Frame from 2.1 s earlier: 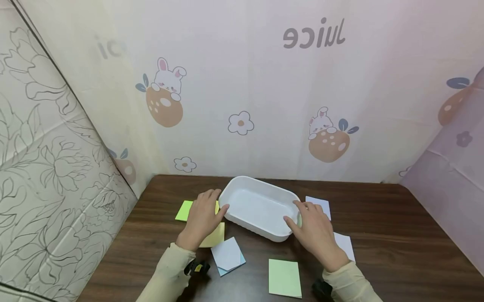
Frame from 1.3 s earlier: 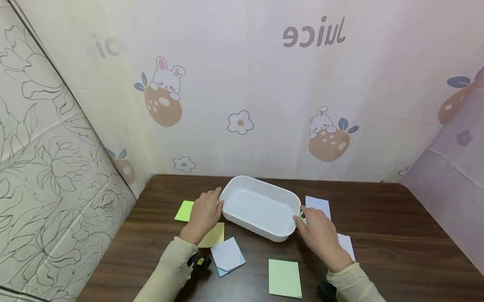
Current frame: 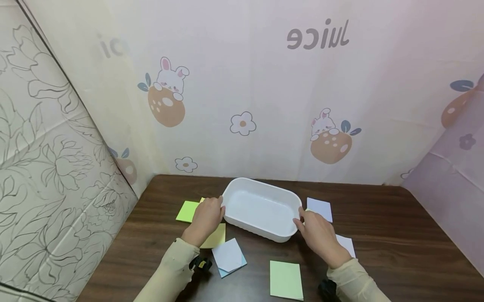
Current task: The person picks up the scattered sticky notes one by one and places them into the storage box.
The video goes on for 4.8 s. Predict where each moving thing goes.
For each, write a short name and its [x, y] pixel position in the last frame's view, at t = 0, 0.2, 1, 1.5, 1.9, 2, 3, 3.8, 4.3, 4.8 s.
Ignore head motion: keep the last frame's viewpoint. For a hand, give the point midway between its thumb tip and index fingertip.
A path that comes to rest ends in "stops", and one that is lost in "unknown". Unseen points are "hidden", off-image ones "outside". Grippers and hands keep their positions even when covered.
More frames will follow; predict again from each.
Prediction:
left hand: [230, 204] [229, 206] [231, 212] [231, 214] [231, 215] [231, 215] [231, 218] [230, 206] [236, 207] [242, 210]
right hand: [305, 217] [305, 216] [306, 213] [306, 211] [305, 211] [305, 210] [305, 208] [303, 206] [299, 210] [300, 212]

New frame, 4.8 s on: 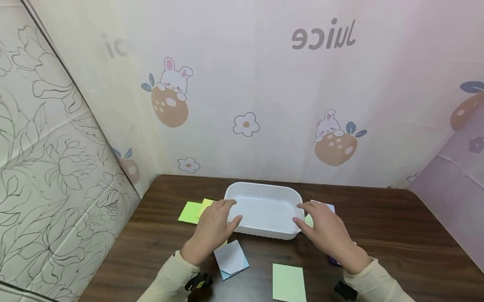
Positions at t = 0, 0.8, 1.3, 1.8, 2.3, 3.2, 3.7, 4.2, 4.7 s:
left hand: [245, 212] [256, 215] [263, 219] [272, 221] [279, 226] [286, 227] [291, 228] [296, 231] [299, 234]
right hand: [304, 215] [319, 210] [326, 210] [333, 214] [339, 220] [335, 224] [332, 225] [331, 228] [330, 230]

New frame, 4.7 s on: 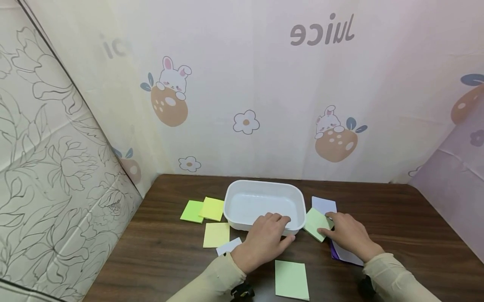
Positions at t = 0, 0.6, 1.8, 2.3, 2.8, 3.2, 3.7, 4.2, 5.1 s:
pale green sticky note pad: [318, 225] [318, 224] [317, 223] [317, 223] [319, 220] [321, 218] [325, 214] [327, 211] [327, 207]
left hand: [300, 230] [301, 231] [303, 231] [304, 232] [307, 230] [309, 229] [311, 228] [312, 226] [313, 220]
right hand: [331, 226] [332, 227] [332, 220] [331, 219] [332, 216] [337, 214] [340, 211] [343, 207] [343, 203]

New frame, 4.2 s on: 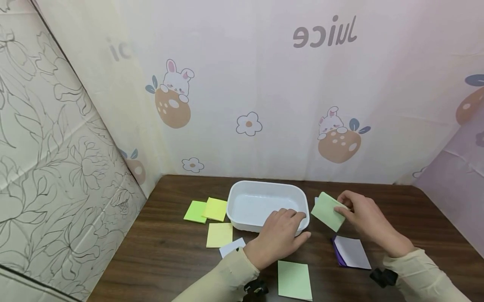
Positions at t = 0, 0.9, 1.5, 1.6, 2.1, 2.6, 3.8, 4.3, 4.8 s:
pale green sticky note pad: [330, 211] [330, 207] [325, 205] [325, 204] [320, 206] [315, 206] [306, 205] [300, 205] [296, 206]
left hand: [315, 226] [316, 220] [312, 216] [312, 216] [308, 214] [303, 212] [294, 209] [292, 208] [289, 208]
right hand: [346, 208] [346, 204] [341, 201] [340, 201] [337, 203] [330, 204] [320, 201] [315, 201] [310, 202]

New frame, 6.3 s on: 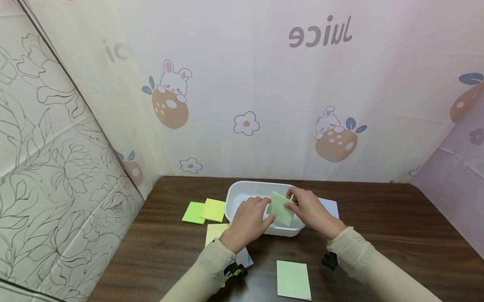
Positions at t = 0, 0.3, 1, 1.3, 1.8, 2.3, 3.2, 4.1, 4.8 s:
pale green sticky note pad: [282, 208] [281, 210] [278, 215] stops
right hand: [294, 204] [292, 205] [289, 212] [289, 212] [289, 212] [286, 211] stops

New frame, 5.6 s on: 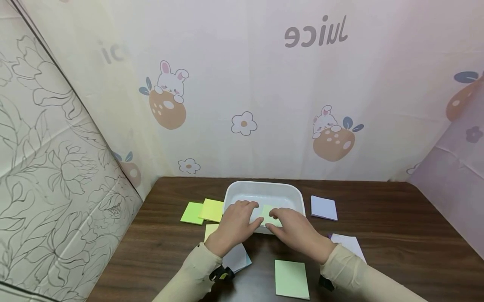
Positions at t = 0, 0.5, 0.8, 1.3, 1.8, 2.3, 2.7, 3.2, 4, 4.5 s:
left hand: [267, 214] [262, 212] [259, 211] [251, 209] [243, 204] [233, 202] [227, 202] [224, 203] [215, 204] [212, 215]

